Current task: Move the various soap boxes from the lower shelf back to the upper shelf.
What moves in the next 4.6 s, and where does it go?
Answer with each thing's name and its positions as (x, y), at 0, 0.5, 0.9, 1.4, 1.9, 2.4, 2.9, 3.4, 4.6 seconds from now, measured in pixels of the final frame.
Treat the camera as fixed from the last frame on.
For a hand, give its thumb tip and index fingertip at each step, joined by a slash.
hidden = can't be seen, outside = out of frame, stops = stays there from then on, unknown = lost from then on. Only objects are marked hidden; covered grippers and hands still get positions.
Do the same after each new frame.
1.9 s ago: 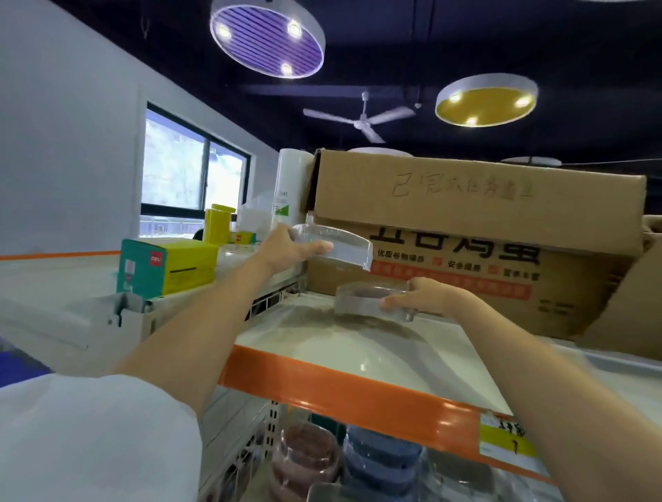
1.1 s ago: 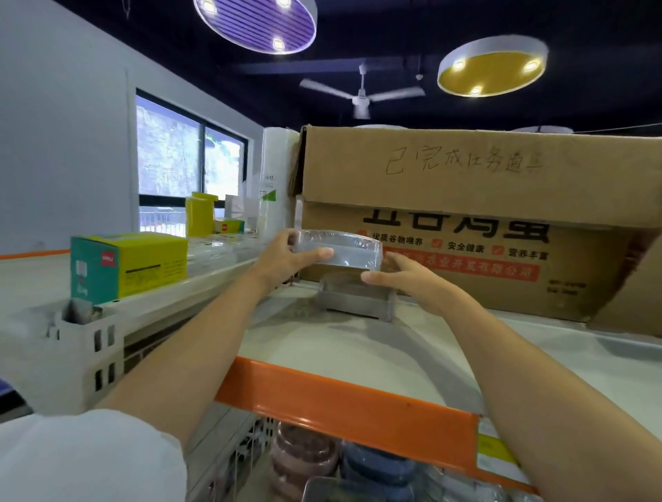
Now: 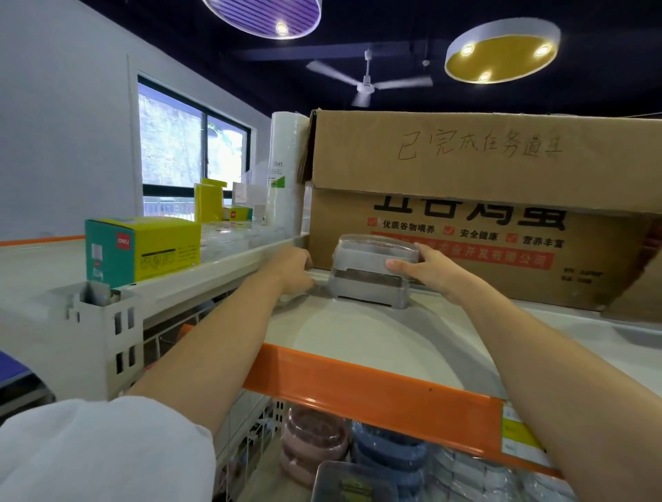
gray rectangular soap box: (355, 483) (355, 483) (355, 483) (355, 483) (355, 483) (355, 483) (355, 483) (355, 495) outside
left hand: (314, 285)/(313, 272) (304, 286)/(306, 278) (301, 278)/(300, 274) (311, 301)/(304, 298) (234, 488)/(227, 457) outside outside outside outside
right hand: (383, 258)/(411, 241) (391, 256)/(418, 243) (439, 288)/(455, 257) (480, 321)/(497, 283) (365, 496)/(384, 392) outside outside outside/(393, 469) outside

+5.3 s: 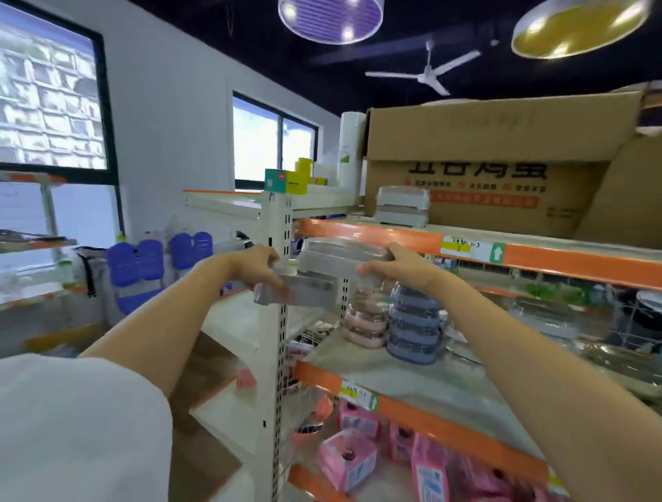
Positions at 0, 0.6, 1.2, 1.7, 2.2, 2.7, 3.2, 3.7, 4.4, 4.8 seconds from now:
gray rectangular soap box: (343, 259) (443, 184) (416, 174) (403, 181) stops
gray rectangular soap box: (297, 289) (370, 195) (390, 210) (386, 217) (390, 216) (411, 204) (416, 177) (409, 156) (408, 163) (407, 164)
left hand: (289, 291)/(280, 266) (375, 199)/(344, 188) (389, 209)/(374, 195) (381, 213)/(373, 199) (386, 211)/(378, 196) (408, 202)/(400, 196) (401, 192)/(386, 189) (375, 217)/(368, 211) (382, 215)/(370, 213) (377, 218)/(365, 215)
right hand: (357, 269)/(371, 264) (445, 187)/(465, 195) (418, 173)/(438, 186) (409, 183)/(422, 182) (414, 183)/(433, 178) (425, 203)/(429, 211) (419, 174)/(428, 175) (409, 149)/(426, 156) (408, 163)/(419, 167) (439, 170)/(458, 172)

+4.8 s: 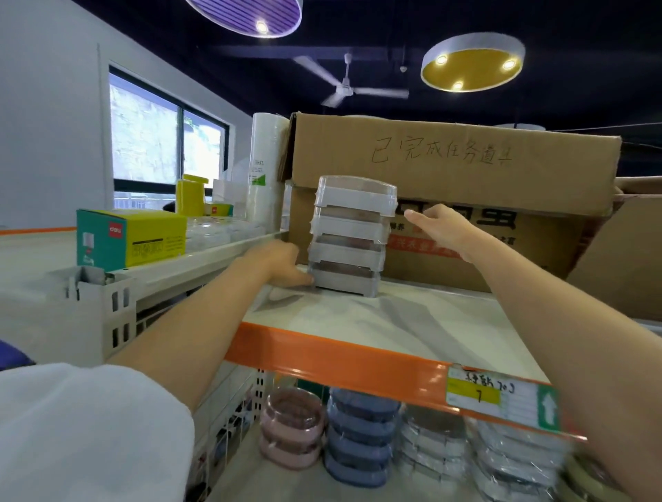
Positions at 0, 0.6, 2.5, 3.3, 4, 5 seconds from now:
blue oval soap box: (364, 405) (364, 405) (364, 405) (366, 396) (431, 425) outside
blue oval soap box: (362, 427) (362, 427) (362, 427) (362, 427) (364, 420) outside
left hand: (313, 279)/(292, 270) (363, 309)/(332, 285) (326, 434)/(308, 428) (334, 429)/(318, 403) (370, 439)/(343, 377) outside
right hand: (404, 211)/(424, 212) (440, 295)/(453, 257) (372, 406)/(393, 377) (368, 403)/(390, 375) (431, 437)/(440, 404) outside

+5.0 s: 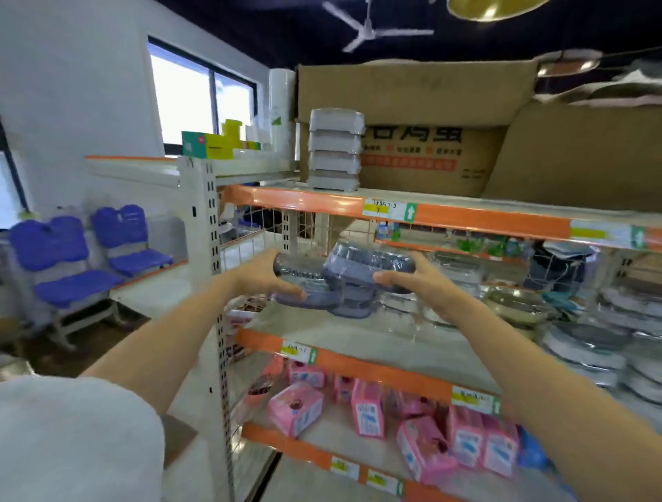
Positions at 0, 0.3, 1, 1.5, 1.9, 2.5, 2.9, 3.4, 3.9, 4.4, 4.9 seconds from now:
blue oval soap box: (369, 265) (404, 213) (415, 167) (393, 171) (390, 184) stops
blue oval soap box: (307, 282) (315, 235) (348, 163) (336, 168) (342, 172) (397, 167) stops
left hand: (307, 298)/(290, 262) (310, 251)/(303, 224) (358, 172)/(338, 160) (341, 172)/(326, 159) (345, 173)/(333, 164) (397, 169)/(381, 158) (392, 168)/(379, 160) (368, 184)/(360, 172) (369, 186)/(361, 174) (371, 192)/(362, 182) (361, 186)/(350, 177)
right hand: (374, 278)/(389, 266) (395, 222)/(411, 227) (408, 173)/(441, 168) (391, 181)/(421, 167) (394, 192)/(412, 180) (423, 153)/(419, 173) (394, 164)/(401, 165) (395, 166)/(409, 166) (404, 167)/(420, 163) (427, 189)/(438, 172) (440, 187)/(453, 168)

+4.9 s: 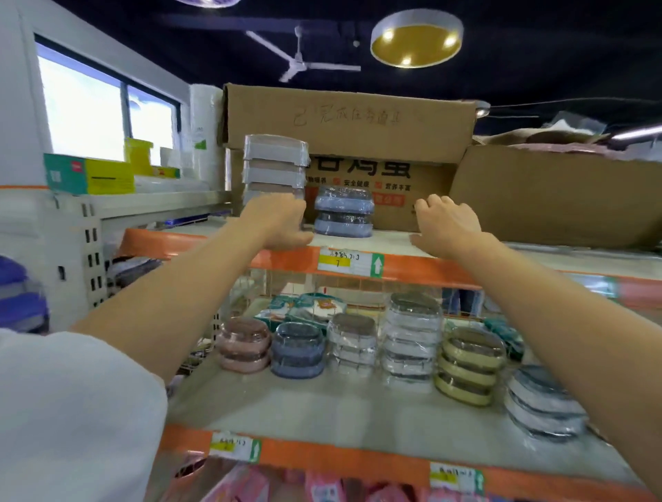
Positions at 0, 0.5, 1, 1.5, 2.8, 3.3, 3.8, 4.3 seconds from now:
blue oval soap box: (299, 340) (299, 340) (299, 340) (299, 340) (334, 372) (355, 382) (352, 398) (355, 408)
blue oval soap box: (298, 366) (298, 366) (298, 366) (298, 366) (295, 357) (300, 360) (295, 392) (276, 390)
left hand: (315, 227)/(299, 215) (268, 329)/(259, 301) (250, 384)/(249, 353) (267, 359)/(261, 352) (293, 365)/(284, 349) (301, 361)/(292, 342) (295, 412)/(283, 367) (267, 424)/(268, 372)
right hand: (408, 229)/(418, 207) (369, 332)/(390, 299) (321, 385)/(343, 356) (301, 366)/(318, 353) (324, 385)/(345, 350) (348, 396)/(364, 364) (343, 418)/(360, 381) (348, 415)/(365, 393)

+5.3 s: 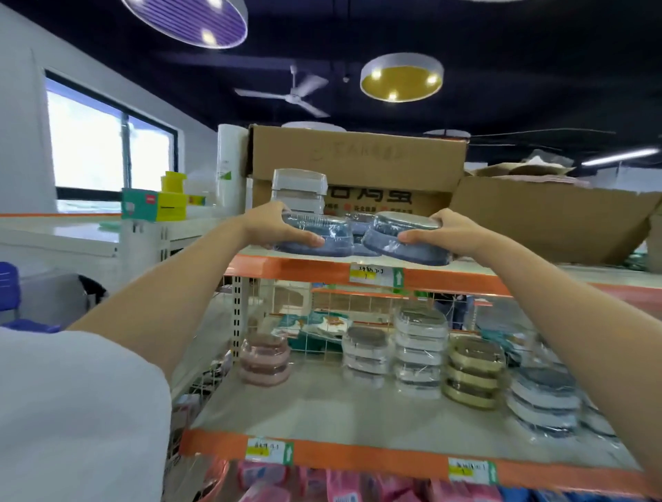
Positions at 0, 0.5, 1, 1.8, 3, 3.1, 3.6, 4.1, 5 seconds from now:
blue oval soap box: (407, 237) (393, 206) (365, 201) stops
blue oval soap box: (313, 234) (339, 223) (334, 218) (377, 235) (392, 196) (387, 185) (365, 182) (362, 182) hidden
left hand: (326, 244)/(298, 228) (336, 230)/(323, 215) (331, 225)/(317, 211) (387, 241)/(362, 228) (365, 241)/(350, 229) (364, 240)/(350, 229) (357, 244)/(344, 237) (353, 247)/(341, 241) (401, 265)/(390, 248)
right hand: (393, 232)/(422, 223) (382, 205)/(402, 196) (353, 197)/(374, 192) (394, 220)/(406, 215) (394, 197)/(395, 195) (386, 188)/(389, 189) (363, 174)/(373, 180) (370, 180)/(388, 181) (436, 260)/(447, 238)

